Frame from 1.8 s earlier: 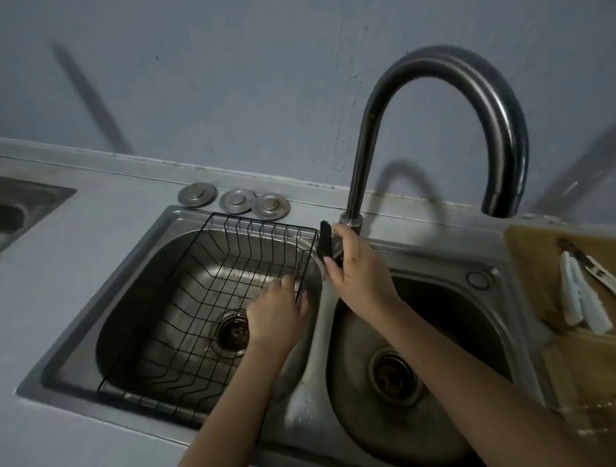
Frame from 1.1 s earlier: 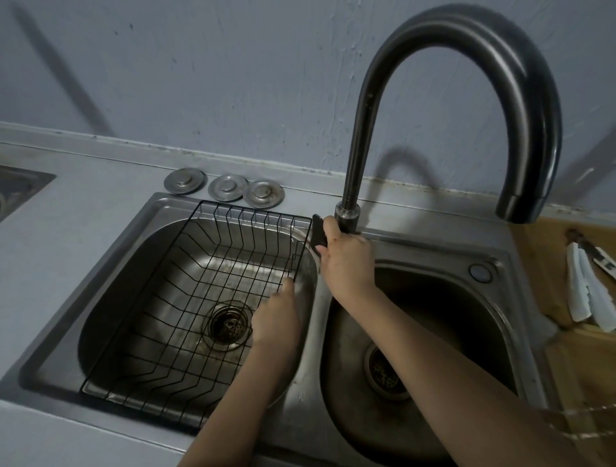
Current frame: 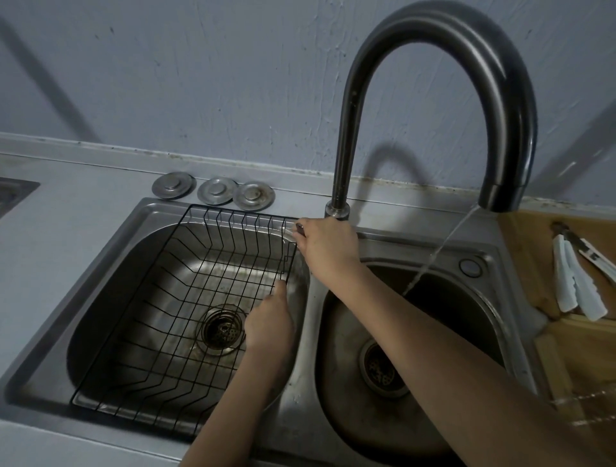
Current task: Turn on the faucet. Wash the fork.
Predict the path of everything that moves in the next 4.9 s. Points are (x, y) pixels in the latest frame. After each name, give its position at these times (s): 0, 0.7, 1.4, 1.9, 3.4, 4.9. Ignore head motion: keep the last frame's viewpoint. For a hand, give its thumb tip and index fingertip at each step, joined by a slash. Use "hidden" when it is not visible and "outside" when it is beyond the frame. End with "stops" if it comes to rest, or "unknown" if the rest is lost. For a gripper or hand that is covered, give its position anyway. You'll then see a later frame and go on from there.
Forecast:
metal faucet lever handle: (300, 229) (302, 233) (299, 235) (302, 236) (308, 243) (308, 243)
long twisted metal fork-spoon: (592, 421) (592, 421) (592, 421) (592, 421) (596, 423) (485, 359)
left hand: (274, 306)/(279, 280) (275, 306)/(280, 283) (275, 307)/(280, 285) (282, 308)/(280, 279) (547, 353)/(573, 355) (407, 330)/(420, 332)
right hand: (294, 221)/(298, 221) (297, 228)/(302, 230) (295, 232)/(301, 232) (297, 246)/(306, 227) outside/(613, 401) (489, 411)/(482, 396)

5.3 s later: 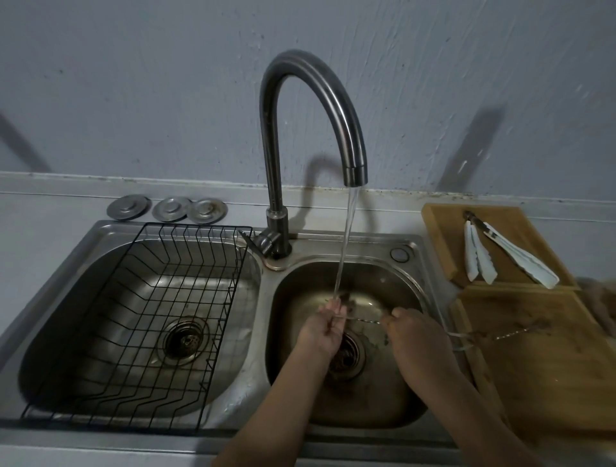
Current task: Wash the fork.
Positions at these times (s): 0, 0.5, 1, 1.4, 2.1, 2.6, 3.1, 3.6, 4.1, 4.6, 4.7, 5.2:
long twisted metal fork-spoon: (399, 325) (399, 325) (409, 332) (403, 335) (399, 343) (394, 340) (408, 308) (425, 294) (365, 306) (391, 311) (393, 310) (402, 316)
left hand: (335, 308)/(333, 300) (329, 300)/(335, 291) (348, 309)/(338, 294) (328, 298)/(325, 288) (338, 311)/(343, 302) (314, 289)/(316, 281) (332, 284)/(340, 277) (380, 328)/(382, 315) (334, 306)/(338, 303) (351, 309)/(354, 304) (355, 309)/(360, 306) (338, 308)/(353, 306)
right hand: (392, 322)/(378, 318) (390, 322)/(377, 319) (406, 330)/(389, 327) (398, 334)/(386, 332) (393, 338)/(381, 336) (386, 338)/(372, 342) (399, 296)/(386, 302) (408, 286)/(407, 283) (399, 298)/(393, 291) (432, 305)/(428, 300) (431, 304)/(430, 299) (411, 308)/(403, 308)

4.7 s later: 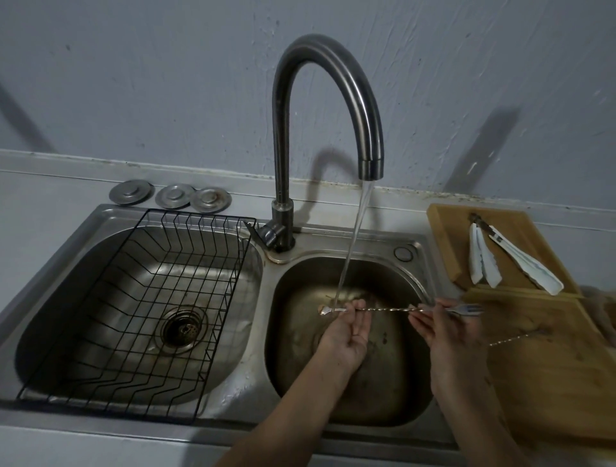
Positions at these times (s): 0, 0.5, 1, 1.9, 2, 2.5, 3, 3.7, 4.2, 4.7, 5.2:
long twisted metal fork-spoon: (397, 309) (405, 316) (411, 320) (414, 319) (415, 315) (420, 311) (410, 312) (418, 316) (410, 319) (408, 312) (396, 321)
left hand: (357, 306)/(362, 303) (340, 304)/(355, 303) (337, 302)/(362, 307) (323, 302)/(363, 310) (322, 304)/(364, 307) (354, 307)/(355, 294) (325, 303)/(347, 302) (332, 300)/(348, 303) (329, 301)/(335, 298) (338, 288)/(352, 286) (309, 295)/(314, 299)
right hand: (436, 305)/(435, 300) (415, 308)/(408, 307) (421, 312)/(412, 310) (428, 311)/(416, 308) (430, 307)/(419, 304) (428, 306)/(417, 304) (418, 307)/(410, 307) (428, 312)/(419, 311) (414, 315)/(406, 315) (409, 311)/(401, 308) (405, 315)/(395, 317)

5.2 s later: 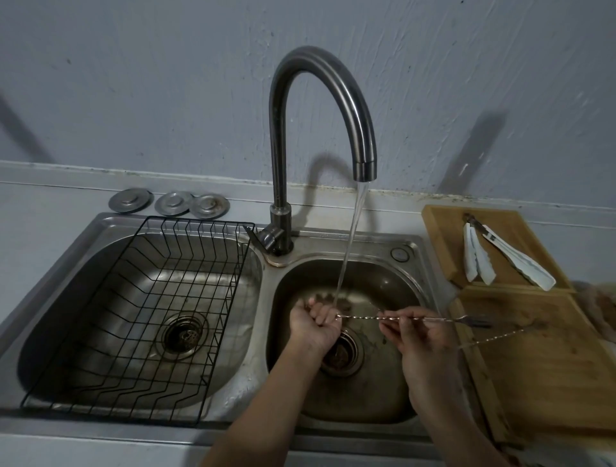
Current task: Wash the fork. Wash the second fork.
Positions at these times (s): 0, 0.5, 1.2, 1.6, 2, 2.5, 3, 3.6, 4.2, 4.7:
long twisted metal fork-spoon: (395, 319) (406, 314) (339, 283) (351, 290) (341, 320) (380, 336) (370, 363) (367, 362) (351, 369) (351, 369)
long twisted metal fork-spoon: (492, 339) (492, 339) (492, 339) (492, 339) (492, 339) (492, 339) (489, 339) (503, 318) (419, 303) (400, 329)
left hand: (308, 297)/(314, 300) (332, 293)/(339, 280) (340, 303)/(351, 306) (346, 309)/(358, 308) (334, 330)/(337, 338) (365, 351)/(363, 357) (353, 371)/(351, 369) (363, 369)/(357, 360) (341, 314)/(345, 310) (342, 313)/(346, 313)
right hand: (402, 313)/(393, 315) (407, 312)/(400, 310) (333, 268)/(330, 261) (349, 276)/(342, 272) (387, 275)/(381, 269) (514, 352)/(492, 316) (504, 343)/(486, 331) (506, 327)/(487, 309) (411, 307)/(390, 286) (390, 324)/(371, 318)

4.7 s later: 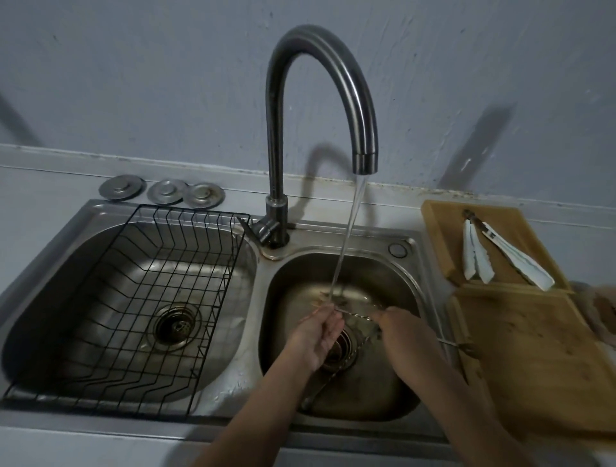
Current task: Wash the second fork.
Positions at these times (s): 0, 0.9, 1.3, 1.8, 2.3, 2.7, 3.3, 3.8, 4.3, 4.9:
long twisted metal fork-spoon: (395, 326) (399, 326) (397, 321) (395, 323) (410, 336) (418, 330) (406, 328) (391, 325) (437, 274) (382, 306)
left hand: (337, 308)/(340, 309) (336, 297)/(345, 307) (324, 302)/(344, 296) (332, 295)/(333, 286) (327, 297)/(349, 301) (341, 300)/(355, 299) (333, 296)/(336, 292) (306, 268)/(315, 267) (324, 310)/(329, 296) (332, 299)/(346, 291)
right hand: (385, 321)/(366, 314) (385, 322)/(369, 309) (392, 319)/(373, 292) (387, 319)/(367, 300) (401, 336)/(376, 316) (406, 331)/(384, 311) (397, 326)/(376, 306) (380, 325)/(366, 313) (424, 265)/(425, 265) (398, 289)/(396, 293)

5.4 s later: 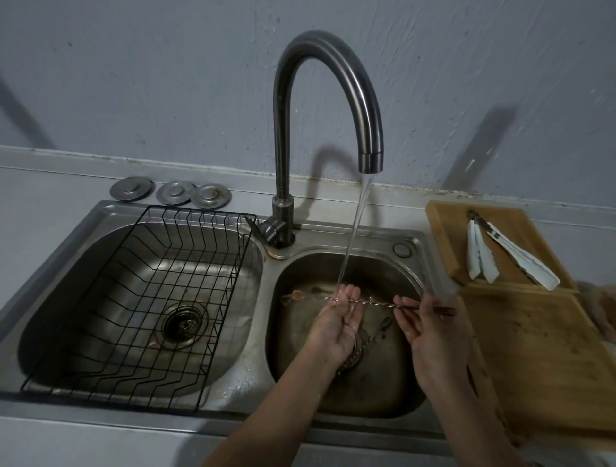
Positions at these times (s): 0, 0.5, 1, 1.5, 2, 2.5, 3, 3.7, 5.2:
long twisted metal fork-spoon: (371, 303) (412, 309) (411, 308) (408, 304) (405, 310) (409, 312) (413, 312) (413, 304) (335, 279)
left hand: (347, 296)/(351, 287) (337, 302)/(353, 301) (318, 297)/(354, 298) (336, 293)/(356, 293) (345, 297)/(352, 294) (340, 298)/(344, 292) (336, 296)/(350, 294) (325, 281)/(336, 279) (292, 289)/(293, 284)
right hand: (425, 295)/(417, 292) (470, 299)/(441, 303) (465, 301)/(438, 304) (460, 297)/(434, 303) (452, 303)/(437, 304) (468, 304)/(449, 305) (478, 306)/(450, 309) (465, 299)/(441, 304) (333, 263)/(322, 270)

